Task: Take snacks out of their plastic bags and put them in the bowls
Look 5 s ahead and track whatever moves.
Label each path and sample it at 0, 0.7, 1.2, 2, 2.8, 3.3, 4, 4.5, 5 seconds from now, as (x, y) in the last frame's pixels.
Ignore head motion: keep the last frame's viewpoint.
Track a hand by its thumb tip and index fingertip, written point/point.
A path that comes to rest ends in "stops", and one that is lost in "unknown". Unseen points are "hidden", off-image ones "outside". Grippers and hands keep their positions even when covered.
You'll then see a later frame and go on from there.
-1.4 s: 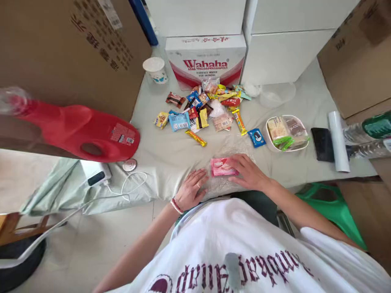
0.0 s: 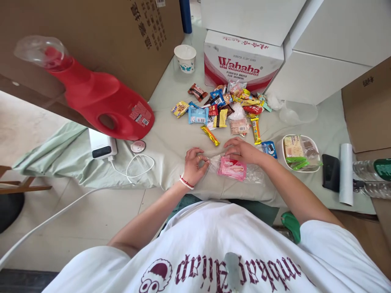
pink wafer packet: (232, 168) (232, 168) (229, 167) (234, 167) (229, 168) (228, 169) (230, 169) (226, 165) (223, 163)
clear plastic wrap: (231, 167) (232, 165) (230, 160) (237, 165) (232, 168) (234, 170) (239, 171) (227, 166) (222, 163)
left hand: (208, 161)/(207, 162) (212, 154)/(214, 145) (206, 150)/(208, 145) (226, 171)/(233, 167) (206, 158)/(212, 157) (215, 168)/(213, 169) (228, 179)/(236, 168) (223, 181)/(234, 171) (216, 171)/(215, 157)
right hand: (227, 156)/(225, 157) (225, 143)/(224, 148) (230, 166)/(228, 165) (233, 153)/(234, 148) (232, 176)/(221, 170) (231, 179)/(219, 172) (253, 173)/(253, 172) (230, 170)/(224, 161) (222, 171)/(222, 163)

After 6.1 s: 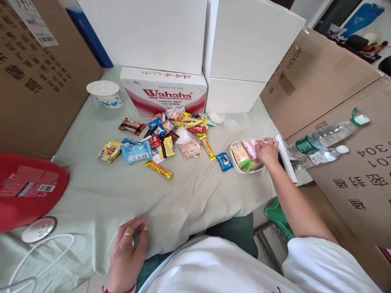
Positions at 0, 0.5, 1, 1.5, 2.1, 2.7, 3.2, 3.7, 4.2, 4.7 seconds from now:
clear plastic wrap: (216, 118) (216, 118) (216, 118) (211, 114) (205, 171) (206, 181) (186, 182) (185, 179) (177, 204) (189, 196)
left hand: (145, 227)/(145, 221) (131, 225)/(137, 219) (106, 257)/(116, 251) (115, 245)/(123, 244) (192, 174)/(185, 171) (203, 184)/(197, 176) (164, 186)/(160, 189) (138, 188)/(147, 188) (138, 227)/(119, 219) (160, 197)/(164, 198)
right hand: (255, 142)/(254, 143) (269, 137)/(265, 137) (221, 109)/(221, 111) (215, 108)/(214, 109) (197, 193)/(191, 191) (199, 208)/(189, 200) (226, 182)/(218, 182) (213, 184)/(206, 184) (230, 183)/(224, 180) (205, 171)/(206, 171)

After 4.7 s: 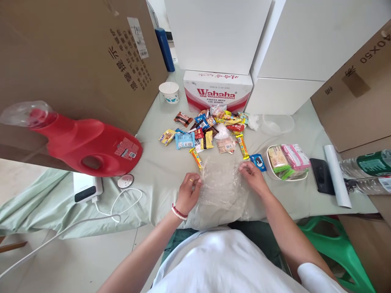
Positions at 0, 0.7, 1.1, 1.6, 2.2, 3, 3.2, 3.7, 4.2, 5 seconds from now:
tan snack packet with barcode: (226, 146) (226, 146) (223, 143) (236, 147) (220, 184) (220, 184) (220, 184) hidden hidden hidden
small red snack packet: hidden hidden hidden (228, 146) (230, 145) (231, 142) (243, 142) (219, 190) (221, 185) (222, 178)
left hand: (200, 178)/(201, 180) (206, 188)/(207, 174) (205, 191)/(206, 176) (207, 190)/(206, 174) (204, 187)/(207, 174) (205, 188)/(204, 172) stops
right hand: (239, 166)/(239, 167) (246, 165)/(246, 164) (230, 149)/(224, 138) (237, 155)/(236, 142) (231, 153)/(233, 154) (228, 144)/(236, 141) (243, 147)/(246, 144) (228, 191)/(214, 183) (223, 183)/(218, 180) (224, 185)/(218, 171)

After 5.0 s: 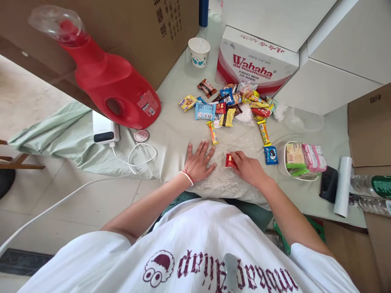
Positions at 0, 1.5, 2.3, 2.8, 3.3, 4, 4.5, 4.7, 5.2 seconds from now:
clear plastic wrap: (232, 168) (226, 154) (226, 160) (223, 159) (231, 160) (230, 160) (235, 162) (235, 163) (223, 152)
small red snack packet: (232, 160) (228, 159) (227, 154) (224, 156) (226, 157) (224, 157) (227, 158) (226, 155) (222, 153)
left hand: (215, 164)/(215, 148) (197, 139)/(198, 139) (216, 161)/(221, 156) (207, 149)/(204, 150) (227, 162)/(226, 158) (219, 153)/(224, 151) (226, 159)/(229, 156) (227, 167)/(232, 161) (223, 167)/(228, 167)
right hand: (233, 167)/(231, 152) (250, 150)/(247, 151) (231, 158)/(222, 154) (225, 168)/(217, 165) (228, 171)/(218, 166) (226, 171)/(217, 165) (229, 175)/(220, 171) (250, 169)/(248, 161) (228, 152)/(227, 152)

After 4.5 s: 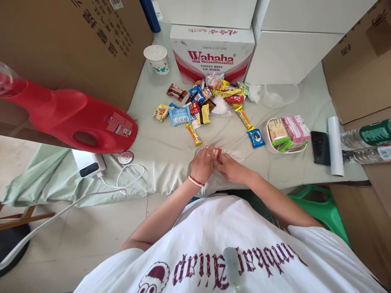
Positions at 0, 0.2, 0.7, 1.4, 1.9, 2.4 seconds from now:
clear plastic wrap: (224, 155) (224, 156) (210, 149) (207, 149) (305, 79) (274, 99)
small red snack packet: (215, 153) (214, 151) (209, 150) (207, 149) (305, 79) (274, 99)
left hand: (213, 154)/(215, 151) (216, 162)/(220, 155) (213, 164)/(218, 162) (192, 179)/(199, 173) stops
right hand: (220, 169)/(211, 167) (238, 157)/(235, 150) (212, 147)/(212, 148) (209, 152)/(207, 148) (322, 62)/(307, 75) (281, 75)/(286, 81)

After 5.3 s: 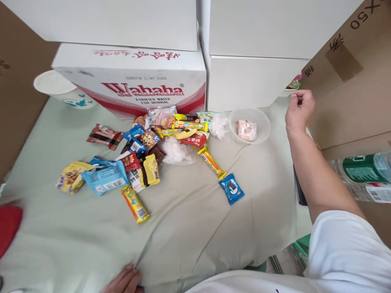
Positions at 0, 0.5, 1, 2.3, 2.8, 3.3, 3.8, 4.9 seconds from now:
crumpled clear plastic wrap: (219, 125) (217, 125) (222, 171) outside (177, 235) (179, 228) (169, 244) hidden
right hand: (294, 97)/(289, 94) (219, 130)/(223, 127) (228, 181)/(236, 175) (199, 136)/(201, 133) (194, 230)/(199, 220) (185, 234)/(190, 222) (194, 237)/(200, 225) unknown

